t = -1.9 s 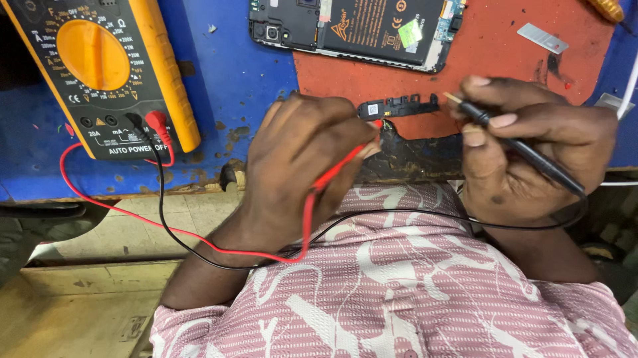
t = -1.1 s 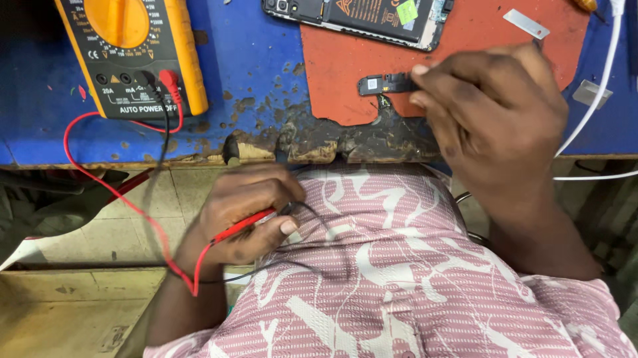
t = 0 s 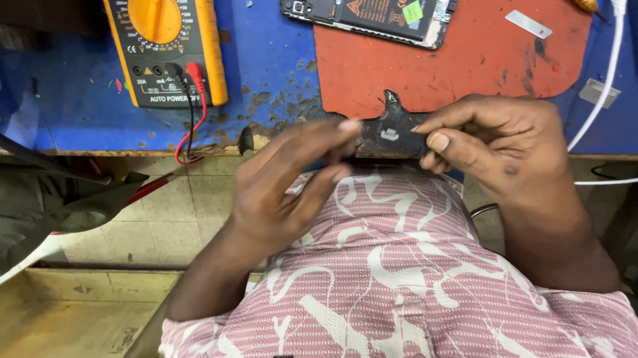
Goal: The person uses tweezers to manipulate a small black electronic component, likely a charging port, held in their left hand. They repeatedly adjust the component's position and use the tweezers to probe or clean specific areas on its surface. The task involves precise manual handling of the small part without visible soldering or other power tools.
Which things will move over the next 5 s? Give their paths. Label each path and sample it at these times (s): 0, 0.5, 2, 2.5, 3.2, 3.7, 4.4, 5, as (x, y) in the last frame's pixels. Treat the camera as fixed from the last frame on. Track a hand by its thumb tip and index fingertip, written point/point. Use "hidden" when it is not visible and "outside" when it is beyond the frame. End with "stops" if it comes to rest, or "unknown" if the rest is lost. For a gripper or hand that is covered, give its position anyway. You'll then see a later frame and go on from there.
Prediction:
small black phone component: (401, 138) (404, 132) (395, 141) (397, 142) (413, 98) (417, 85) (420, 86) (424, 85)
flat silver blade: (528, 24) (528, 24) (528, 24) (528, 24) (528, 24) (532, 24) (510, 68) (446, 91)
left hand: (353, 167)/(353, 131) (375, 135)/(380, 110) (368, 142)/(373, 112) (369, 140)/(375, 115) (385, 105)/(387, 82) (390, 94)/(397, 70) (386, 87)/(397, 66) (389, 94)/(399, 68)
right hand: (437, 135)/(426, 127) (433, 138)/(431, 118) (426, 148)/(422, 130) (425, 144)/(419, 125) (565, 67)/(562, 66) (543, 33)/(562, 33) (515, 89)/(520, 82) (465, 98)/(467, 87)

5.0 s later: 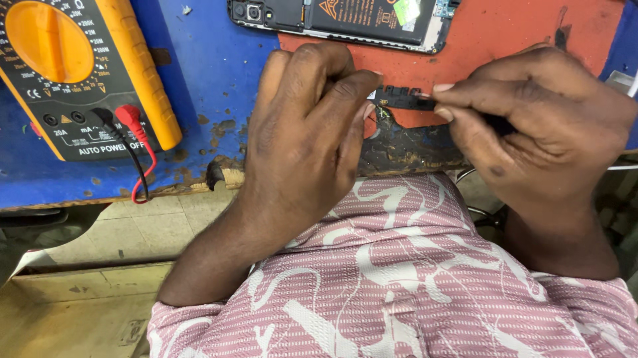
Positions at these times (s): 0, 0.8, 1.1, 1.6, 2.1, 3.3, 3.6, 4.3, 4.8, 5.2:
small black phone component: (401, 98) (390, 98) (388, 100) (398, 102) (386, 99) (384, 99) (391, 101) (388, 102) (383, 99) (389, 102)
flat silver blade: (429, 95) (397, 104) (394, 108) (400, 100) (391, 103) (389, 101) (393, 95) (389, 95) stops
right hand: (452, 102)/(452, 93) (420, 109)/(420, 97) (422, 110)/(415, 94) (439, 88)/(420, 82) (414, 112)/(408, 100) (423, 109)/(412, 98) (419, 76)/(408, 76) (424, 81)/(412, 80) (432, 88)/(405, 90) (426, 75)/(401, 78)

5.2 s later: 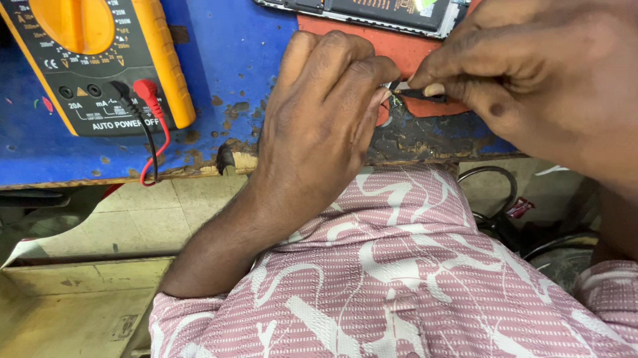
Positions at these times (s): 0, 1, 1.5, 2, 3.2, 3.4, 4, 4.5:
small black phone component: (409, 92) (403, 86) (414, 91) (409, 92) (413, 91) (411, 91) (417, 80) (422, 74)
flat silver blade: (403, 86) (406, 88) (408, 86) (405, 87) (408, 86) (406, 86) (493, 50) (482, 65)
left hand: (381, 95)/(389, 74) (383, 97)/(390, 74) (378, 98)/(390, 72) (383, 95)/(388, 75) (384, 93)/(388, 73) (381, 93)/(390, 71) (381, 89)/(392, 57) (379, 86)/(385, 58)
right hand: (445, 65)/(420, 68) (459, 101)/(421, 84) (464, 57)/(431, 69) (466, 81)/(427, 75) (462, 53)/(432, 66) (462, 54)/(432, 68) (532, 74)/(518, 72) (503, 95)/(504, 83)

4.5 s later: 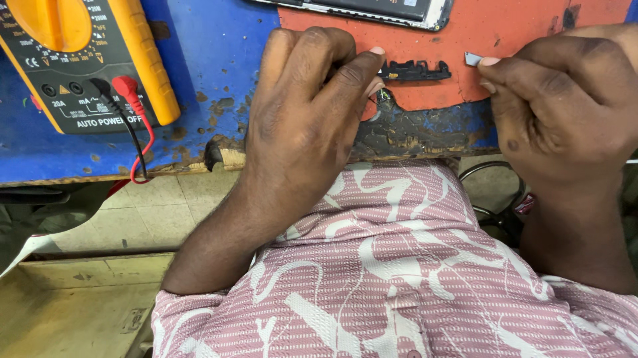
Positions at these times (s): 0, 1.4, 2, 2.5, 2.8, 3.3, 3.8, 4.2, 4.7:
small black phone component: (413, 72) (409, 89) (402, 92) (390, 98) (392, 121) (395, 125) (387, 126) (391, 121) (384, 129)
flat silver blade: (476, 61) (488, 55) stops
left hand: (370, 84)/(374, 56) (380, 103)/(392, 90) (364, 118)/(382, 100) (322, 96)/(340, 69) (374, 138)/(359, 83) (380, 138)/(366, 100) (373, 142)/(364, 111) (368, 142)/(364, 108) (356, 139)/(364, 118)
right hand: (501, 91)/(500, 79) (469, 92)/(477, 75) (414, 120)/(435, 89) (411, 120)/(442, 101) (414, 139)/(448, 121) (403, 143)/(443, 121) (406, 148)/(428, 129) (408, 141)/(432, 111) (405, 138)/(432, 121)

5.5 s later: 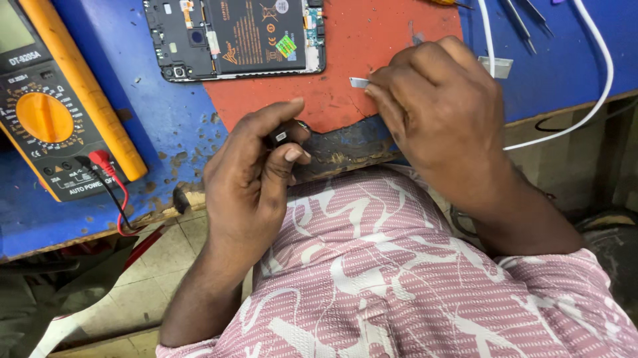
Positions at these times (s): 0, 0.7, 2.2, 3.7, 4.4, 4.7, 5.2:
small black phone component: (288, 134) (289, 139) (327, 173) (317, 169) stops
flat silver blade: (362, 84) (303, 136) (313, 176) (305, 171) stops
left hand: (294, 144)/(290, 111) (292, 148)/(285, 139) (314, 173)/(316, 159) (310, 174)/(303, 160) stops
right hand: (369, 89)/(378, 81) (336, 133)/(338, 122) (339, 173)/(338, 156) (335, 165)/(320, 167) (335, 162)/(329, 151) (332, 161)/(322, 147) (335, 161)/(328, 150)

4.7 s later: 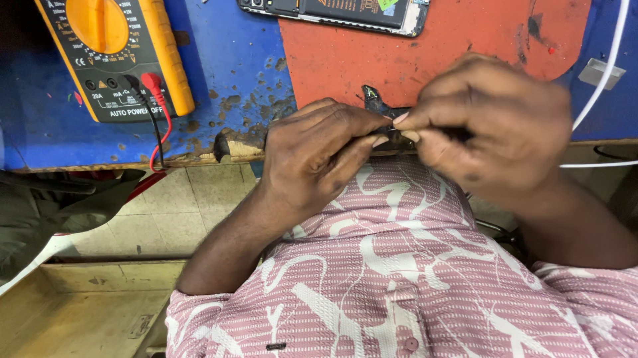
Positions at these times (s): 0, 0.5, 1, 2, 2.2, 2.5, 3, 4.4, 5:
small black phone component: (394, 137) (394, 138) (398, 143) (385, 128) (386, 126) (389, 133) (391, 138) (364, 90) (374, 88)
flat silver blade: (395, 129) (396, 134) (401, 139) (390, 123) (390, 126) (393, 131) (396, 135) (470, 74) hidden
left hand: (377, 140)/(378, 122) (377, 143)/(380, 127) (380, 147)/(384, 131) (367, 130)/(374, 112) (367, 137)/(373, 116) (371, 141)/(373, 124) (373, 145)/(381, 123) (362, 96)/(356, 74) (373, 102)/(364, 73)
right hand: (411, 131)/(408, 113) (418, 131)/(412, 117) (419, 139)/(414, 126) (405, 122)/(409, 113) (403, 125)/(409, 121) (409, 129)/(409, 115) (414, 125)/(410, 115) unknown

